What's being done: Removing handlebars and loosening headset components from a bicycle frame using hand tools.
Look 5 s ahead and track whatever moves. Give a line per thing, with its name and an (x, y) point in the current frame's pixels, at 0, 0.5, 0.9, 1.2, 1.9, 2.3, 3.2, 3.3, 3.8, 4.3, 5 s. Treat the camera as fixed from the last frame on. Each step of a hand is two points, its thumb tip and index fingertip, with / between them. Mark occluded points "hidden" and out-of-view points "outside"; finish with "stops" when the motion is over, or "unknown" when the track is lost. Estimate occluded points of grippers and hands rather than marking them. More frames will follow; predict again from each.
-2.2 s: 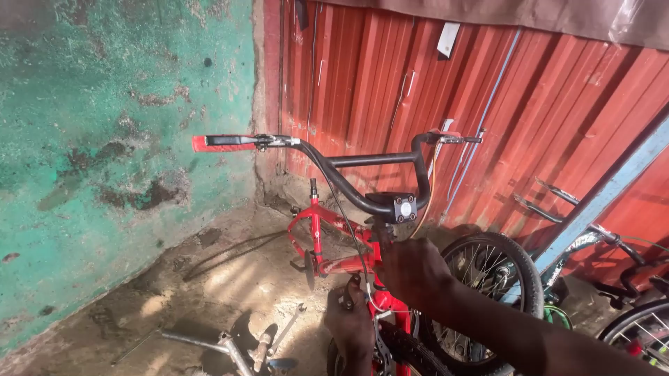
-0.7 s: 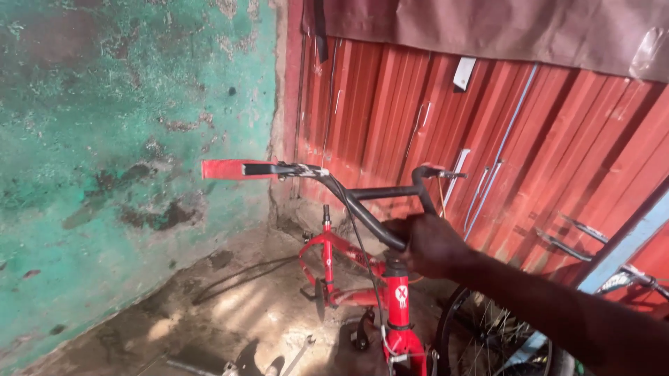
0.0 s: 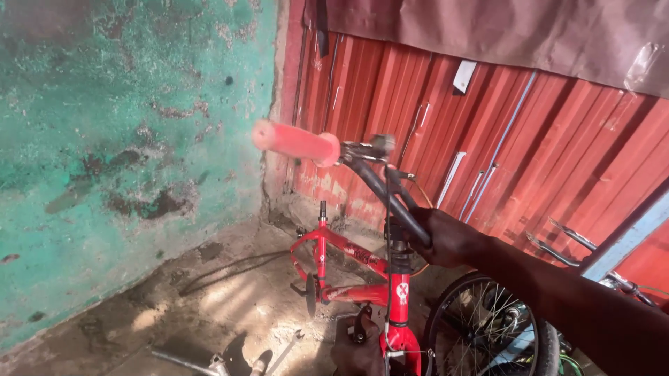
black handlebar with red grips: (374, 183) (369, 197) (377, 196) (373, 198) (372, 193) (355, 188) (357, 197) (360, 202) (415, 241) (400, 242) (361, 241)
folding hex key multi-tool: (360, 326) (356, 328) (358, 327) (352, 328) (357, 327) (350, 326) (352, 327) (351, 327) (350, 328) stops
right hand: (408, 238)/(408, 238) (389, 253)/(401, 242) (371, 248)/(402, 246) (381, 222)/(403, 235) (392, 238)/(397, 241) (375, 230)/(387, 233) (408, 228)/(414, 238) (392, 203)/(398, 219) (398, 205)/(431, 211) (409, 216)/(410, 218) (386, 299)/(386, 307)

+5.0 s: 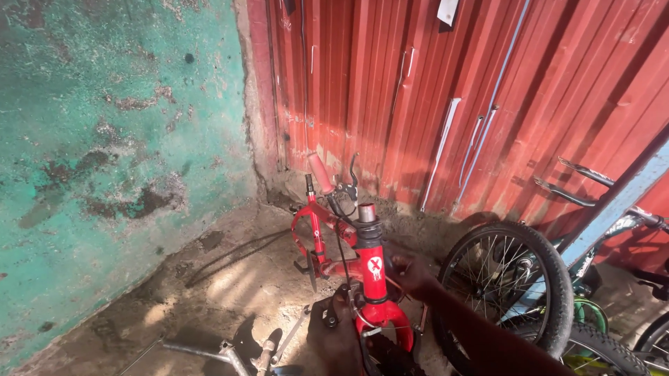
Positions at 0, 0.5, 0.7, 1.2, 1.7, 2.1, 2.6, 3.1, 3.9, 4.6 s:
red bicycle frame with fork and front wheel: (366, 272) (357, 279) (355, 279) (354, 298) (348, 284) (363, 279) (361, 279) (351, 284) (366, 285) (374, 288)
folding hex key multi-tool: (332, 311) (320, 322) (322, 321) (319, 347) (312, 327) (327, 322) (297, 337) (386, 284) (391, 304) (390, 302)
left hand: (339, 296)/(346, 306) (331, 300)/(338, 312) (332, 300)/(336, 315) (328, 327)/(335, 328) (320, 308)/(331, 317) (337, 292)/(350, 315) (296, 336)/(283, 334) (364, 310)/(369, 279) (356, 236)/(356, 217) (370, 246)/(374, 240)
right hand: (380, 271)/(381, 280) (406, 294)/(404, 319) (419, 318)/(384, 342) (408, 318)/(413, 349) (334, 256)/(309, 233) (377, 145)/(360, 165) (383, 279)/(377, 275) (375, 280)/(372, 290) (383, 276)/(375, 281) (380, 278)/(378, 284)

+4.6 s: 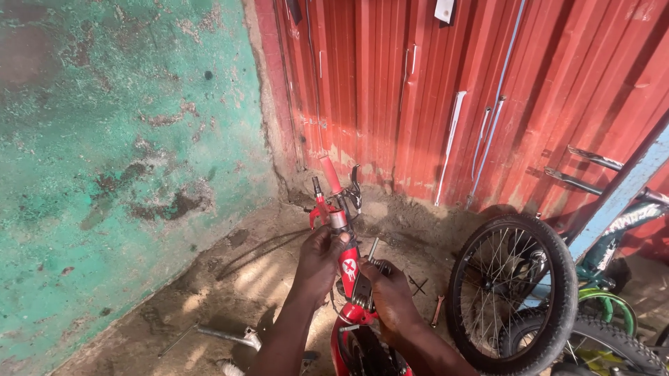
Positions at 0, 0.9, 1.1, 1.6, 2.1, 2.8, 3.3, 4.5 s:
red bicycle frame with fork and front wheel: (350, 272) (339, 264) (339, 263) (331, 257) (334, 249) (338, 253) (335, 251) (326, 274)
folding hex key multi-tool: (368, 284) (381, 260) (383, 252) (320, 191) (309, 178) (328, 156) (363, 182) (378, 295)
black headset spacer ring: (342, 234) (321, 228) stops
left hand: (347, 235)/(351, 229) (357, 255)/(320, 250) (354, 259)/(327, 254) (348, 251)/(319, 222) (355, 249)/(343, 223) (355, 252)/(342, 226) (358, 240)/(344, 226) (349, 273)/(310, 265)
right hand: (359, 263)/(358, 268) (395, 238)/(392, 240) (399, 229)/(373, 235) (314, 187)/(305, 187) (310, 178)/(294, 181) (333, 154)/(317, 147) (366, 156)/(352, 161) (375, 271)/(374, 279)

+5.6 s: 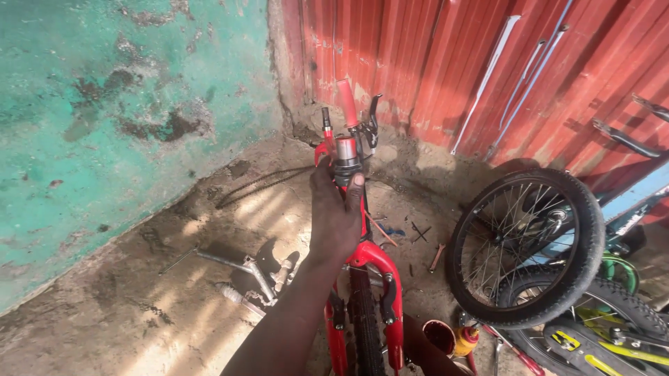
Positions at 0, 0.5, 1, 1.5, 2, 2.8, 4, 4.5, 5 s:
red bicycle frame with fork and front wheel: (358, 230) (356, 237) (356, 231) (351, 219) (350, 213) (350, 214) (358, 219) (368, 212) (403, 189)
black headset spacer ring: (347, 163) (347, 166) (347, 168) (346, 171) (346, 163) (342, 130) hidden hidden hidden
left hand: (355, 175)/(328, 159) (370, 242)/(337, 211) (321, 288)/(335, 273) (347, 169)/(351, 161) (346, 157)/(349, 159) (349, 140)/(340, 132) (370, 176)/(362, 168) (340, 153)/(358, 191) (423, 189)/(417, 192)
right hand: (401, 281)/(401, 283) (394, 317)/(395, 324) (405, 256)/(404, 261) (360, 179)/(354, 167) (351, 185)/(356, 163) (355, 153)/(352, 131) (383, 186)/(374, 204) (376, 207)/(383, 204) (430, 188)/(423, 189)

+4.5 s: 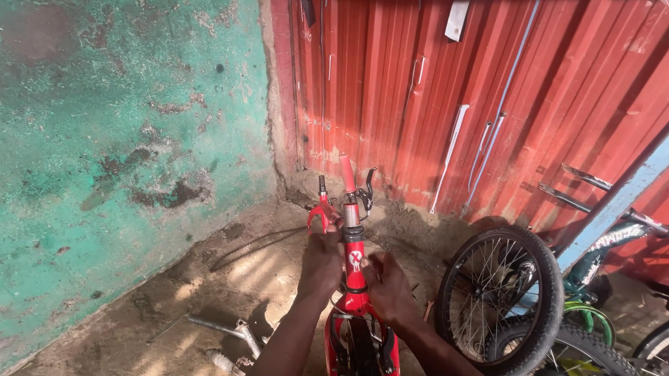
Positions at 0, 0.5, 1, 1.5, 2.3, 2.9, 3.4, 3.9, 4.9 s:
red bicycle frame with fork and front wheel: (355, 266) (384, 246) (390, 250) (383, 247) (327, 274) (352, 270) (352, 276) stops
left hand: (332, 219)/(347, 249) (399, 245)/(396, 248) (398, 272)/(399, 257) (387, 224)/(367, 220) (334, 217)/(337, 222) (361, 215)/(363, 230) (446, 355)/(453, 348) (423, 368)/(414, 358) (433, 300)/(429, 301)
right hand: (363, 262)/(369, 260) (408, 245)/(402, 246) (415, 247)/(403, 241) (400, 238)/(387, 247) (388, 320)/(389, 335) outside outside outside (427, 313)/(424, 308)

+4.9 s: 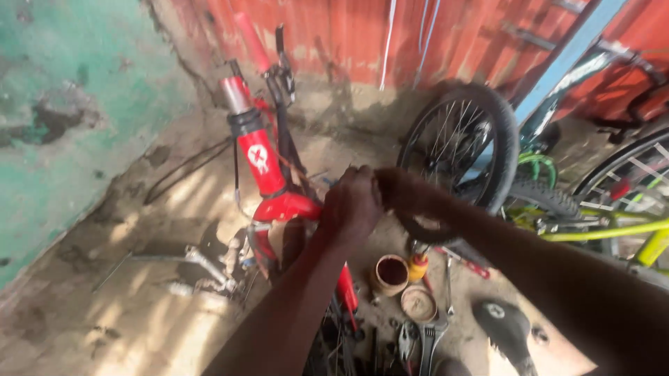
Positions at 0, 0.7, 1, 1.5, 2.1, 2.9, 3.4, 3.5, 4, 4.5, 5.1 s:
red bicycle frame with fork and front wheel: (270, 178) (270, 178) (270, 178) (270, 178) (270, 178) (311, 190) (314, 163) (309, 150) (259, 123) (260, 112) (277, 160)
metal seat post: (580, 321) (580, 321) (580, 321) (580, 321) (524, 265) (364, 104) (280, 20) outside outside outside outside
left hand: (373, 184)/(370, 186) (392, 219)/(383, 219) (398, 236)/(377, 235) (543, 314)/(543, 300) (476, 298)/(463, 287) (298, 100)/(258, 89) (302, 135)/(284, 120) (279, 127)/(278, 122) (245, 72)/(257, 100) (267, 95)/(255, 98) (272, 100)/(268, 109)
right hand: (373, 198)/(370, 193) (418, 226)/(408, 224) (425, 229)/(417, 228) (540, 284)/(530, 286) (542, 317)/(542, 298) (359, 146)/(367, 168) (278, 67)/(287, 65) (278, 66)/(285, 66) (229, 68)/(240, 61) (199, 8)/(215, 12) outside/(233, 2)

